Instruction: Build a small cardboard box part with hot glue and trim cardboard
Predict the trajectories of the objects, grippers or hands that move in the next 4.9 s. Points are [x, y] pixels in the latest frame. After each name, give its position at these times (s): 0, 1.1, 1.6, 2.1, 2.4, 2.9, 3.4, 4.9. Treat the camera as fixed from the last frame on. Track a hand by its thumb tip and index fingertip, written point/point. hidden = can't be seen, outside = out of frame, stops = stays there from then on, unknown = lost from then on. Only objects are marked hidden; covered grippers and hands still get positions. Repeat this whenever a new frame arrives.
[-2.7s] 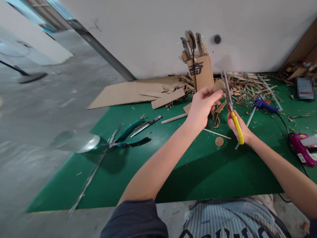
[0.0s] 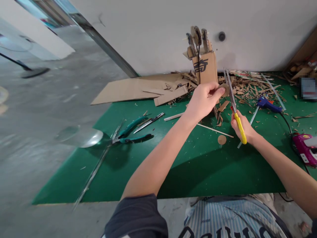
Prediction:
scissors with yellow and red handles: [234, 107] hidden [249, 103] [254, 103] [248, 102] [242, 105] [237, 108] [235, 108]
small rounded cardboard piece: [223, 90] [220, 90] [227, 116] [232, 111] [225, 104] [225, 88] [224, 83] [225, 89]
left hand: [226, 89]/[216, 100] [228, 96]/[215, 98] [225, 122]/[222, 122] [232, 111]/[229, 111] [228, 105]/[222, 104] [226, 91]/[221, 83] [228, 86]/[224, 86] [230, 89]/[223, 98]

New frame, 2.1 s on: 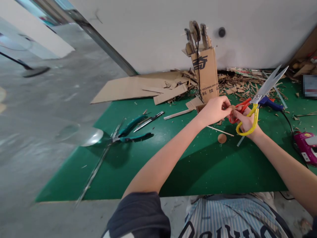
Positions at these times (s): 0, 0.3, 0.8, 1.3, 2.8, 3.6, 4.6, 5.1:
scissors with yellow and red handles: [255, 101] [249, 100] [243, 103] [237, 106] [235, 106] [234, 106] [234, 107] [239, 102]
small rounded cardboard piece: [232, 109] [225, 102] [225, 86] [224, 81] [225, 86] [223, 85] [217, 85] [213, 81]
left hand: [232, 110]/[229, 109] [228, 103]/[222, 102] [226, 88]/[221, 81] [228, 84]/[224, 83] [230, 87]/[223, 96] [230, 87]/[224, 93] [224, 92]/[216, 91] [218, 83]/[222, 82]
right hand: [233, 110]/[238, 110] [234, 109]/[235, 113] [234, 113]/[230, 115] [228, 118]/[227, 119] [226, 120]/[227, 116] [228, 117]/[230, 122] [227, 118]/[236, 120] [233, 112]/[234, 117]

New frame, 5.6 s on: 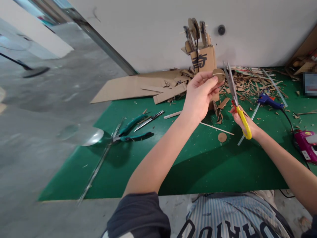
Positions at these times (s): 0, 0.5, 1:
small rounded cardboard piece: [218, 76] [223, 81] [224, 81]
left hand: [217, 77]/[215, 76] [226, 84]/[219, 86] [226, 84]/[218, 88]

